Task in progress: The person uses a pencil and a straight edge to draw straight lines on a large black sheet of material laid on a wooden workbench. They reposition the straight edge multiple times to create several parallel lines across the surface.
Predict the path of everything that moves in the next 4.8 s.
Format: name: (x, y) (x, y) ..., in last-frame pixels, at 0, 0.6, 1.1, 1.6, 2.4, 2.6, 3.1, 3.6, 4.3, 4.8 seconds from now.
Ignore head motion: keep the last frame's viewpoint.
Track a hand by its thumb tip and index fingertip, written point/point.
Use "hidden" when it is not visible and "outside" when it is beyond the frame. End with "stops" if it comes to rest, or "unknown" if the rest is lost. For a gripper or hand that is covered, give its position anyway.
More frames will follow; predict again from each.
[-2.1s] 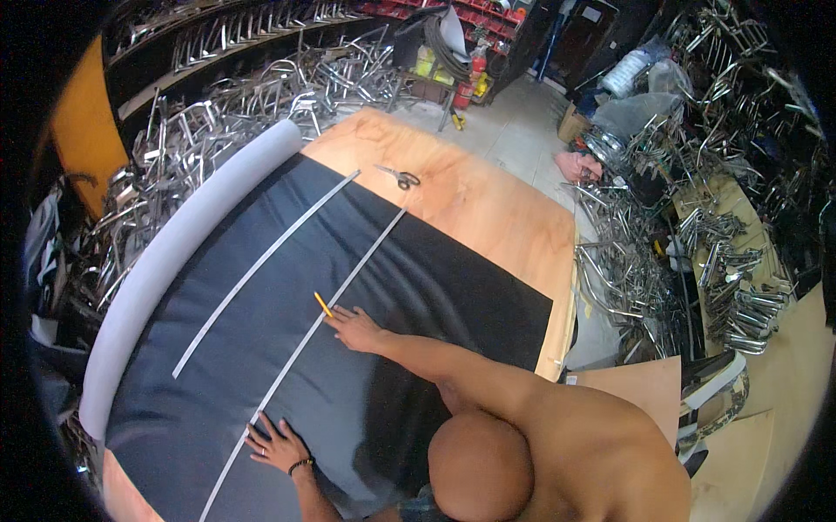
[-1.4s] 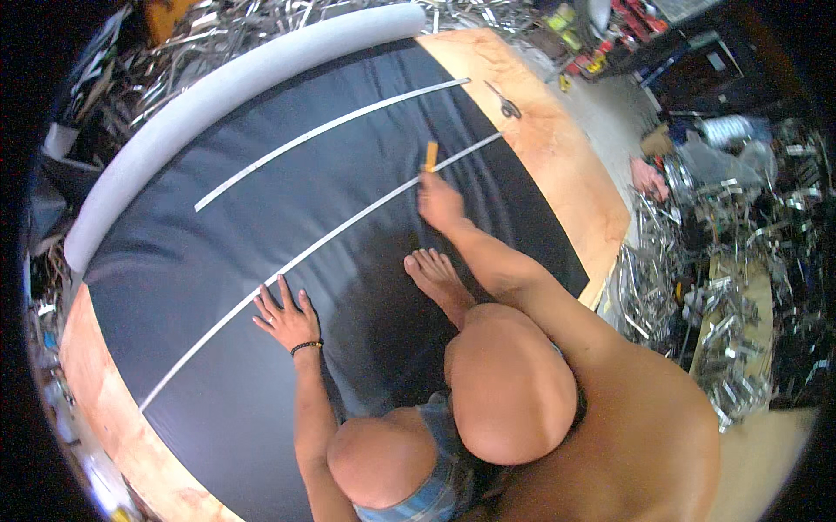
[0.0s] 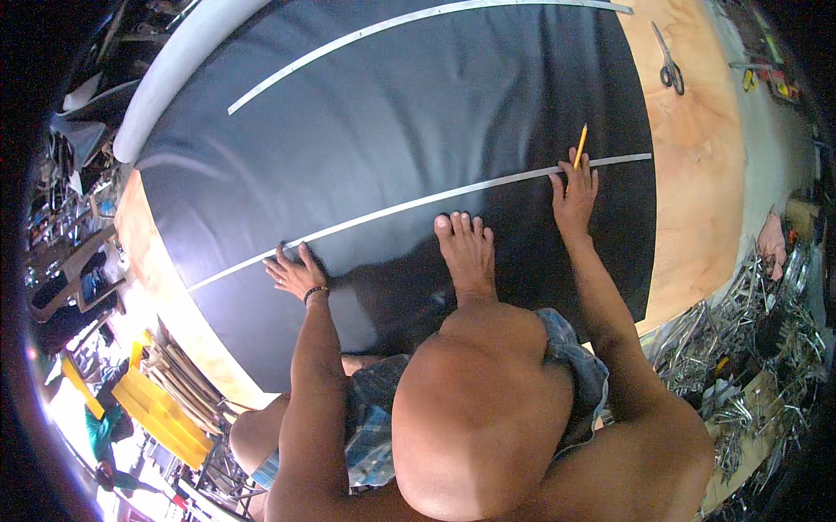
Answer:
yellow pencil: (580, 146) (560, 98) (565, 98) (566, 99) (562, 100) (565, 99) (576, 98) stops
long thin metal straight edge: (415, 202) (409, 156) (414, 157) (416, 158) (427, 154) (422, 157) (421, 156) (418, 160) (412, 159) (409, 159)
left hand: (301, 243)/(277, 245) (283, 207)/(259, 211) (286, 210)/(260, 215) (285, 210)/(260, 216) (280, 211)/(257, 217) (282, 211)/(258, 217) (288, 209)/(265, 214) (289, 208)/(265, 215) unknown
right hand: (552, 175)/(561, 162) (548, 132)/(547, 120) (549, 130)/(548, 119) (552, 131)/(550, 121) (548, 132)/(548, 122) (550, 131)/(549, 120) stops

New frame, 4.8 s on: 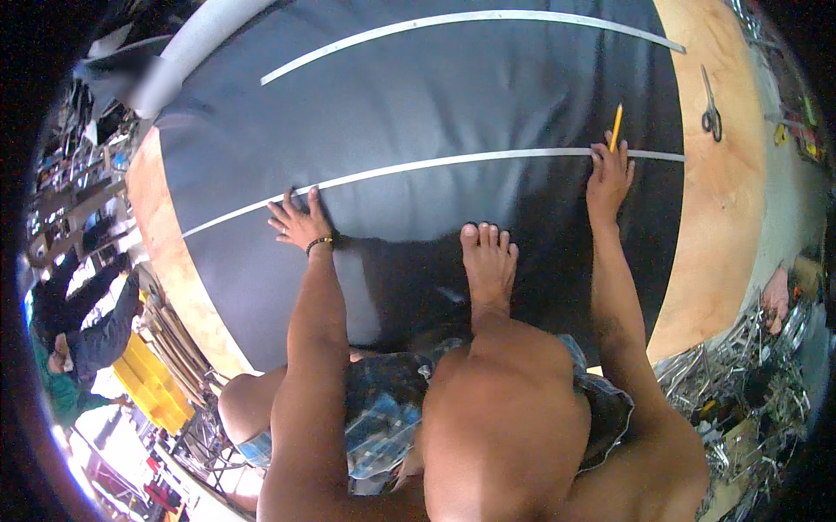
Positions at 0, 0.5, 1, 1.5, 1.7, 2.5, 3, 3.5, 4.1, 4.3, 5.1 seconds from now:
yellow pencil: (617, 128) (625, 127) (629, 127) (632, 127) (630, 128) (632, 127) (629, 125) (626, 126) (456, 54) (253, 135) (195, 216)
long thin metal straight edge: (447, 161) (406, 162) (378, 169) (379, 174) (374, 171) (378, 171) (380, 169) (344, 174) (339, 171) (321, 179) (262, 190)
left hand: (315, 188)/(287, 190) (296, 206)/(276, 206) (274, 209)/(259, 204) (276, 213)/(264, 208) (275, 210)/(264, 202) (276, 210)/(265, 201) (275, 206)/(263, 201) (299, 194)/(254, 207) (306, 186)/(264, 196) (309, 183)/(264, 197) (354, 317)/(348, 321)
right hand: (596, 155)/(595, 145) (604, 151)/(605, 141) (609, 151)/(611, 140) (613, 152)/(613, 141) (609, 151)/(610, 140) (611, 150)/(611, 140) (611, 149)/(612, 138) (604, 146)/(612, 135) (462, 74)/(447, 62) (256, 125)/(251, 123) (193, 214)/(196, 211)

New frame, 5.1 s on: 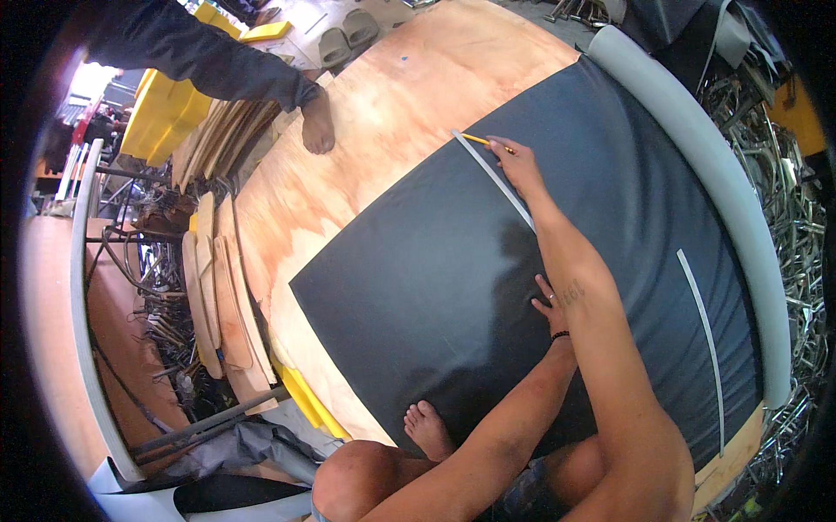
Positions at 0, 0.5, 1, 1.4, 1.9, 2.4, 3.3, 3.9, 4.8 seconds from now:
yellow pencil: (486, 142) (529, 189) (551, 197) (488, 146) (529, 187) (620, 331) (647, 397) (658, 430) (667, 493)
long thin metal straight edge: (529, 222) (590, 315) (587, 311) (521, 215) (589, 314) (596, 327) (587, 342) (577, 351) (579, 368)
left hand: (453, 391)/(435, 381) (584, 318)/(559, 273) (586, 319)/(558, 267) (573, 297)/(558, 275) (588, 320)/(561, 268) (586, 319)/(555, 263) (555, 277)/(523, 232) (546, 269)/(515, 240) (535, 260)/(500, 225)
right hand: (493, 142)/(488, 140) (534, 188)/(533, 186) (559, 203)/(554, 194) (490, 148)/(489, 143) (533, 194)/(530, 185) (624, 342)/(623, 332) (645, 414)/(647, 413) (656, 431)/(654, 428) (670, 493)/(665, 494)

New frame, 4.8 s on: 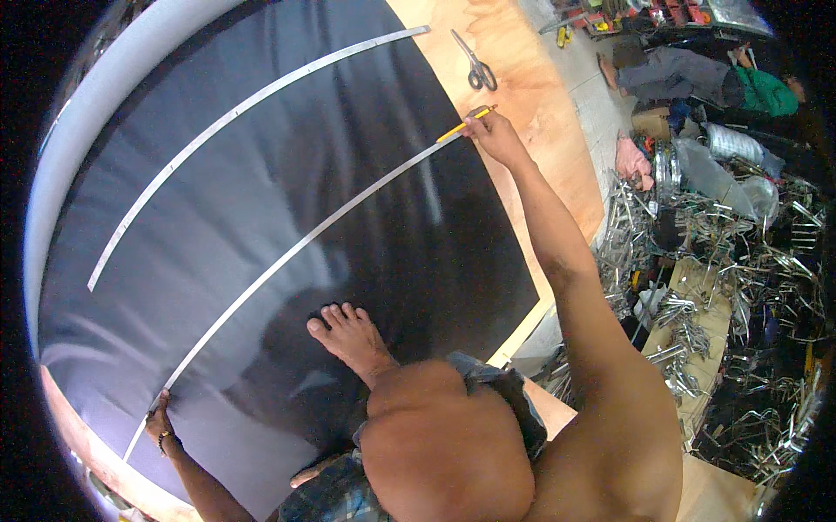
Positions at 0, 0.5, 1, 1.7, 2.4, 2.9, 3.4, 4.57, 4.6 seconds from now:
yellow pencil: (465, 124) (500, 105) (264, 248) (254, 261) (506, 104) (451, 160) (458, 184) (429, 99) (428, 98)
long thin metal straight edge: (277, 266) (276, 268) (247, 292) (242, 292) (263, 273) (234, 327) (243, 347) (176, 272) (177, 271)
left hand: (164, 392)/(156, 410) (165, 392)/(157, 403) (170, 388)/(155, 407) (172, 386)/(153, 406) (166, 390)/(153, 406) (188, 391)/(165, 397) (201, 395)/(181, 407) (136, 334)/(118, 351) (136, 334)/(118, 351)
right hand: (466, 121)/(469, 125) (499, 98)/(499, 102) (261, 241)/(263, 240) (252, 257)/(257, 253) (501, 99)/(504, 101) (431, 177)/(430, 159) (436, 193)/(443, 166) (398, 103)/(420, 83) (398, 103)/(419, 83)

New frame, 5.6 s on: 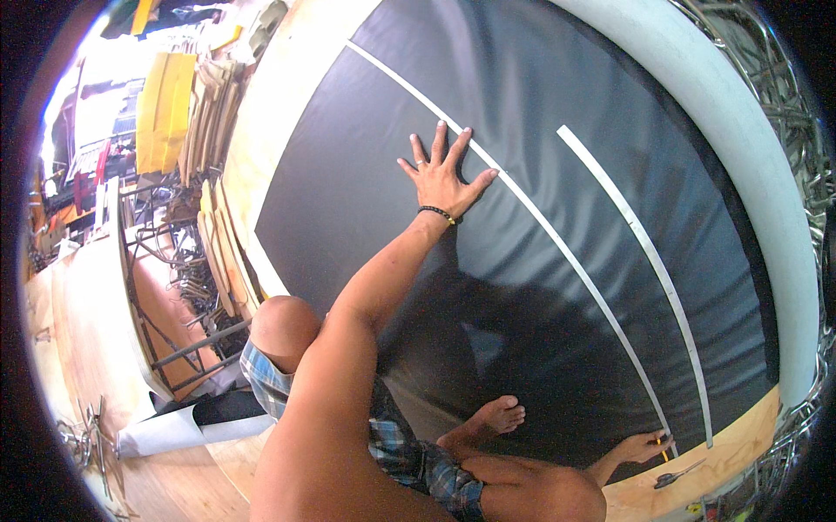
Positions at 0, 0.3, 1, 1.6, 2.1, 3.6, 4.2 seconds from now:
yellow pencil: (662, 449) (662, 449) (662, 452) (661, 451) (659, 450) (659, 435) (668, 417)
long thin metal straight edge: (555, 239) (555, 236) (557, 242) (556, 242) (559, 250) (608, 319) (610, 295)
right hand: (665, 431)/(673, 437) (666, 430)/(674, 438) (667, 432)/(672, 440) (665, 432)/(671, 439) (660, 433)/(668, 438) (653, 426)/(666, 420) (659, 413)/(671, 406)

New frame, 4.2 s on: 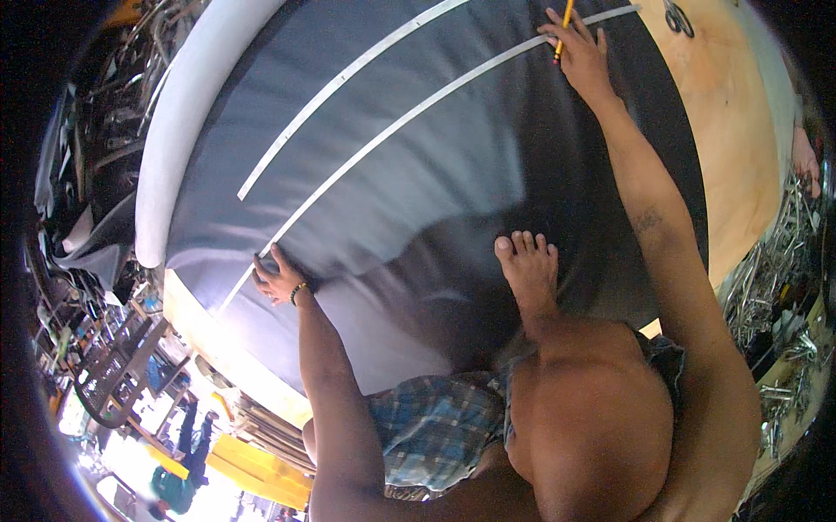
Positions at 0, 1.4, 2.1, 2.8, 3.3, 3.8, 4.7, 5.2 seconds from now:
yellow pencil: (564, 26) (590, 37) (592, 31) (457, 53) (492, 42) (480, 55) outside (641, 1)
long thin metal straight edge: (388, 132) (350, 183) (350, 183) (384, 144) (380, 142) (406, 131) (454, 107) (438, 119)
left hand: (273, 245)/(255, 258) (293, 246)/(268, 259) (293, 246)/(265, 261) (337, 215)/(321, 206) (470, 128)/(447, 96) (468, 132)/(447, 103) (444, 147)/(434, 120) (452, 147)/(443, 118)
right hand: (562, 40)/(545, 24) (579, 46)/(564, 33) (580, 47)/(563, 30) (456, 41)/(443, 53) (482, 40)/(480, 43) (467, 57)/(468, 59) outside outside/(637, 2)

